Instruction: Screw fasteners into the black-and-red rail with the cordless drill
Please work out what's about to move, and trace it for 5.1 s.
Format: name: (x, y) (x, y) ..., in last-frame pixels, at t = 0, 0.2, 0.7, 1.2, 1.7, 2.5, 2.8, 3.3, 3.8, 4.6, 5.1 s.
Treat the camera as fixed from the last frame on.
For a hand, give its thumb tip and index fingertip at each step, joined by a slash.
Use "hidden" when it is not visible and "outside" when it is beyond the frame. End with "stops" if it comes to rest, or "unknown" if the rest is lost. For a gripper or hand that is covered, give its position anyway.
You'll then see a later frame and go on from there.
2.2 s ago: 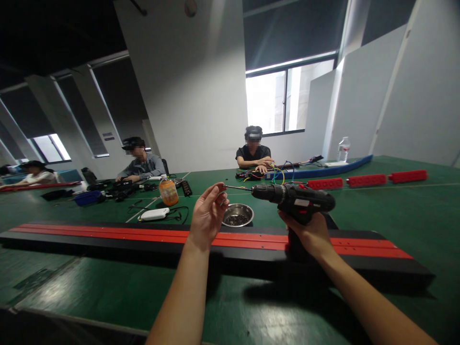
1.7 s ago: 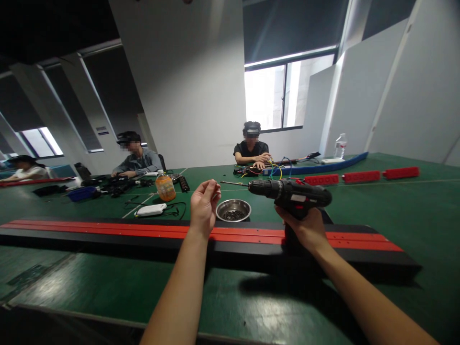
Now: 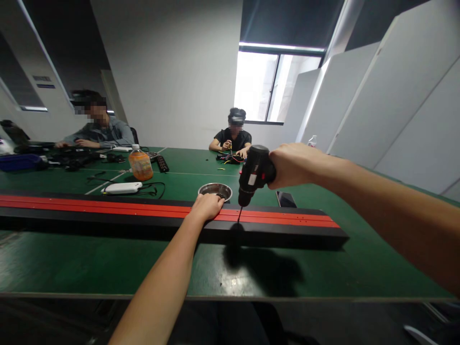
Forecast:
black cordless drill: (256, 172) (250, 169) (255, 170) (284, 167) (272, 179) (275, 182) stops
left hand: (225, 199)/(221, 205) (225, 199)/(221, 206) (225, 199)/(218, 205) (225, 199)/(218, 205) (222, 201)/(221, 202) (217, 162)/(210, 159) stops
right hand: (272, 183)/(273, 173) (265, 181)/(264, 170) (269, 182)/(268, 170) (271, 181)/(274, 169) (256, 188)/(260, 191) (258, 192)/(261, 193) stops

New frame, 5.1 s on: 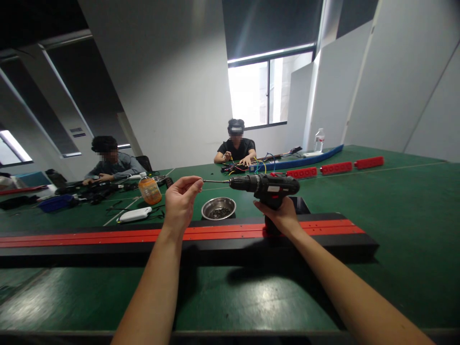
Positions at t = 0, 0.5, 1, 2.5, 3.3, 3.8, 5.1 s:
black cordless drill: (272, 191) (272, 190) (271, 189) (272, 190) (288, 194) (263, 180) hidden
small screw: (203, 181) (203, 179) (203, 179) (202, 181) (239, 226) (239, 227) hidden
left hand: (203, 182)/(198, 179) (203, 181)/(199, 179) (203, 181)/(199, 180) (216, 203)/(214, 203) (219, 213)/(219, 217) (221, 214)/(220, 220) (216, 216)/(217, 220)
right hand: (256, 203)/(260, 204) (256, 202)/(260, 205) (255, 202)/(259, 205) (256, 201)/(259, 205) (291, 209)/(297, 204) (275, 194)/(278, 185) unknown

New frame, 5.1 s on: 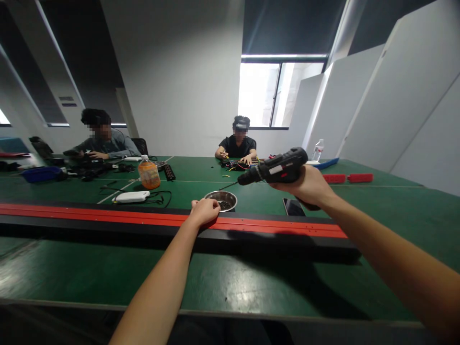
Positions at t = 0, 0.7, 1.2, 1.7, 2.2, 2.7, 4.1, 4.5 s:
black cordless drill: hidden (283, 191) (282, 191) (282, 191) (282, 191) (281, 191) (293, 193) (265, 179)
small screw: hidden hidden (212, 175) (217, 173) (216, 172) (216, 173) (244, 229) (242, 231)
left hand: (219, 207)/(219, 212) (220, 187)/(218, 187) (210, 176)/(207, 173) (216, 174)/(215, 171) (215, 174)/(211, 171) (219, 200)/(220, 199) (223, 205)/(222, 213) (223, 205)/(223, 212)

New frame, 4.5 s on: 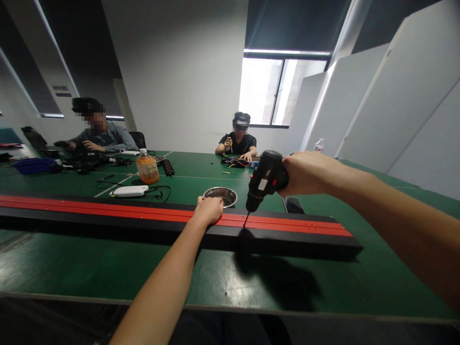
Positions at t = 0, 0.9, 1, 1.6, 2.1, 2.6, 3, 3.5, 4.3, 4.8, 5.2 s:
black cordless drill: (267, 175) (282, 182) (291, 185) (281, 188) stops
left hand: (224, 201)/(223, 208) (224, 202)/(223, 208) (225, 201)/(223, 208) (225, 202)/(219, 210) (225, 203)/(222, 208) (227, 203)/(221, 210) (227, 203)/(221, 209) (227, 203)/(219, 210) (225, 201)/(225, 202) (214, 159)/(208, 157) (224, 162)/(217, 159)
right hand: (283, 189)/(285, 180) (290, 197)/(296, 191) (298, 202)/(302, 195) (263, 195)/(268, 198) (267, 194)/(271, 202) (267, 195)/(270, 200) (267, 195)/(270, 199) (267, 195)/(270, 201) (267, 195)/(270, 200) stops

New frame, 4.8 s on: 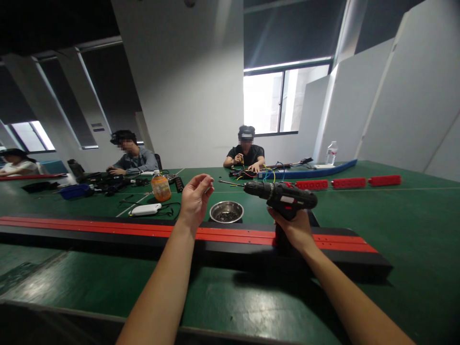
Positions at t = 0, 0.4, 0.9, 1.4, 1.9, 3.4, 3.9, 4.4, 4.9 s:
black cordless drill: (286, 201) (285, 201) (286, 201) (286, 201) (286, 202) (285, 202) (286, 201) (289, 202) (299, 211)
small screw: (213, 179) (220, 181) (220, 181) (220, 180) (220, 180) (219, 182) (220, 183) (220, 184) (244, 237)
left hand: (211, 179)/(207, 177) (220, 181)/(215, 179) (221, 180)/(217, 179) (221, 180)/(217, 178) (221, 180)/(216, 178) (219, 184)/(216, 181) (218, 185)/(216, 182) (224, 213)/(225, 211) (233, 219)/(228, 225)
right hand: (269, 211)/(273, 214) (269, 211)/(271, 212) (269, 211)/(271, 214) (270, 211)/(271, 213) (270, 211)/(271, 212) (269, 212)/(270, 210) (270, 212)/(271, 211) (270, 212)/(275, 209) (299, 226)/(302, 221)

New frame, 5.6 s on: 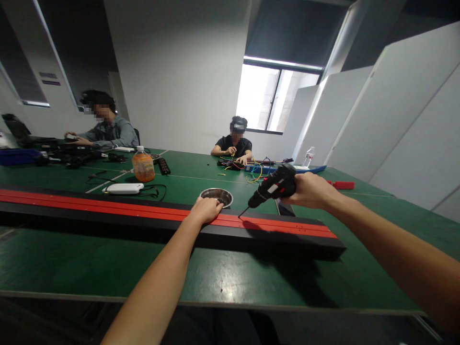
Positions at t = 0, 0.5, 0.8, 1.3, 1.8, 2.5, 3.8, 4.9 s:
black cordless drill: (277, 184) (248, 174) (250, 175) (279, 178) (279, 190) stops
small screw: hidden hidden hidden hidden hidden (217, 172) (222, 166) (224, 165)
left hand: (224, 204)/(218, 209) (223, 204)/(219, 209) (224, 204)/(216, 210) (222, 204)/(217, 204) (222, 205)/(219, 209) (217, 172)/(212, 170) (222, 168)/(218, 163) (226, 167)/(220, 164)
right hand: (283, 199)/(287, 194) (258, 184)/(263, 173) (259, 185)/(264, 175) (267, 192)/(272, 184) (263, 196)/(267, 202) stops

